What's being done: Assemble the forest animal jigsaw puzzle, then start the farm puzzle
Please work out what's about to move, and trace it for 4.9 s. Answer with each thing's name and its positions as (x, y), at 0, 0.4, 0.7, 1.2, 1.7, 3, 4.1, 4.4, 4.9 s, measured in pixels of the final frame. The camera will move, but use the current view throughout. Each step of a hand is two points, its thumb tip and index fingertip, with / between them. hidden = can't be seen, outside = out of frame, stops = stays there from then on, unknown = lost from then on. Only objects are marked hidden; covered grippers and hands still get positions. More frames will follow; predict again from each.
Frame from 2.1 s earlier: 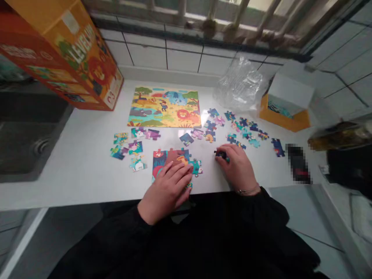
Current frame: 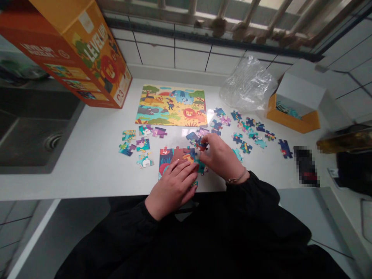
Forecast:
brown and navy jigsaw piece: (202, 146) (174, 143) (174, 143) (175, 142) (174, 143) (175, 144) (178, 143) stops
purple jigsaw piece with orange animal: (216, 133) (216, 133) (216, 133) (216, 133) (216, 133) (216, 133) (213, 139) (213, 141) (212, 143)
right hand: (205, 151)/(201, 145) (183, 148)/(174, 149) (183, 148)/(175, 152) (182, 150)/(172, 151) (181, 149)/(173, 149) (183, 147)/(177, 149) (215, 131)/(215, 126) (217, 132)/(217, 130) (217, 133)/(218, 124)

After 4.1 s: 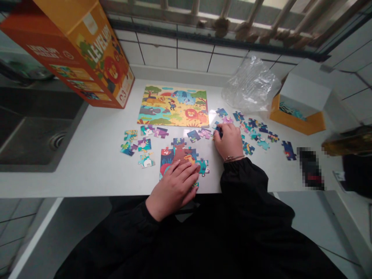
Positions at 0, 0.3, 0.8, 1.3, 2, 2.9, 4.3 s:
dark blue jigsaw piece with plant pattern: (219, 129) (221, 131) (220, 131) (219, 132) (221, 135) (223, 147) (203, 179)
purple jigsaw piece with orange animal: (215, 140) (214, 141) (214, 143) (213, 144) (211, 145) (205, 143) (205, 143)
left hand: (196, 188)/(200, 175) (196, 188)/(200, 176) (196, 188)/(200, 175) (196, 188)/(200, 175) (196, 188)/(200, 175) (196, 188)/(200, 175) (193, 188)/(195, 183)
right hand: (217, 132)/(216, 126) (219, 132)/(218, 131) (218, 134)/(219, 124) (215, 134)/(219, 125) (216, 133)/(222, 131) (223, 152)/(220, 141) (212, 187)/(204, 182)

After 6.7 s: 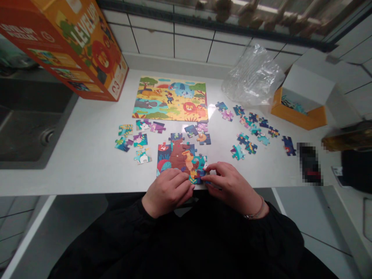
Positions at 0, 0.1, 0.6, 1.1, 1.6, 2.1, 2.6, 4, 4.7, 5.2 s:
dark blue jigsaw piece with plant pattern: (201, 176) (201, 176) (206, 164) (200, 151) (200, 150) (199, 153) (202, 155) (198, 148) (196, 149) (201, 147)
right hand: (210, 183)/(202, 180) (211, 183)/(203, 180) (212, 173)/(206, 169) (206, 160)/(200, 156) (206, 159)/(201, 153) (208, 160)/(205, 154) (211, 160)/(203, 154) (207, 157)/(203, 155) (205, 156)/(201, 155) (220, 149)/(210, 142)

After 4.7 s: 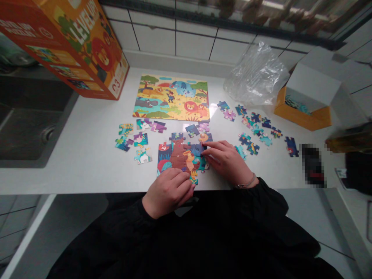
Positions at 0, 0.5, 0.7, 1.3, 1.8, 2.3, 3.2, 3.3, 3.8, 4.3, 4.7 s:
dark blue jigsaw piece with plant pattern: (197, 150) (203, 149) (203, 149) (203, 149) (203, 150) (200, 149) (204, 149) (205, 149) (204, 150) (201, 151) (200, 152)
purple jigsaw piece with orange animal: (205, 137) (205, 137) (205, 138) (228, 137) stops
left hand: (191, 187)/(189, 188) (191, 187)/(189, 188) (191, 186)/(190, 186) (193, 183)/(199, 173) (194, 183)/(198, 174) (194, 183)/(198, 174) (196, 182)/(197, 176) (197, 178)/(201, 169) (198, 176)/(200, 165) stops
right hand: (207, 157)/(202, 156) (222, 149)/(211, 142) (221, 152)/(207, 139) (224, 146)/(221, 139) (205, 157)/(201, 153) (206, 156)/(199, 153) (207, 158)/(203, 155) (207, 157)/(204, 154) (206, 160)/(204, 159) (206, 160)/(203, 159) (210, 158)/(203, 157)

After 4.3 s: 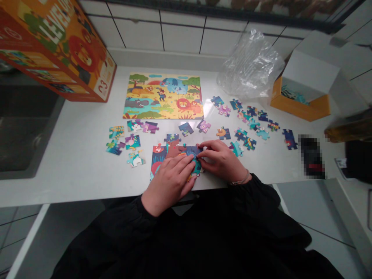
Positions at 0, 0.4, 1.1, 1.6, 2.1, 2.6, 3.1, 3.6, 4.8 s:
purple jigsaw piece with orange animal: (224, 133) (224, 133) (224, 133) (223, 134) (220, 134) (215, 134) stops
left hand: (194, 176)/(196, 164) (194, 177)/(196, 165) (193, 176)/(196, 164) (195, 178)/(196, 166) (194, 178)/(194, 167) (194, 178)/(194, 169) (192, 179)/(192, 173) (181, 195)/(181, 191) (179, 190)/(182, 187)
right hand: (201, 159)/(198, 159) (205, 157)/(197, 157) (212, 151)/(204, 156) (228, 138)/(230, 132) (217, 137)/(223, 132) (217, 138)/(215, 138) (217, 139)/(215, 139) (216, 140)/(215, 140) (268, 137)/(268, 133)

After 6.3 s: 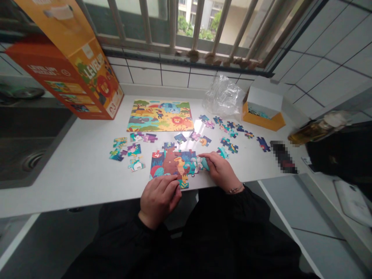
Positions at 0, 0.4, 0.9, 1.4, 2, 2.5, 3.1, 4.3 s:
teal and navy jigsaw piece: (223, 153) (223, 153) (223, 153) (221, 153) (219, 155) (226, 170) (222, 175) (223, 177)
right hand: (207, 160)/(198, 157) (202, 163)/(197, 161) (202, 163)/(199, 159) (218, 157)/(222, 150) (215, 155)/(224, 149) (226, 174)/(230, 171) (225, 186)/(224, 174) (217, 184)/(227, 174)

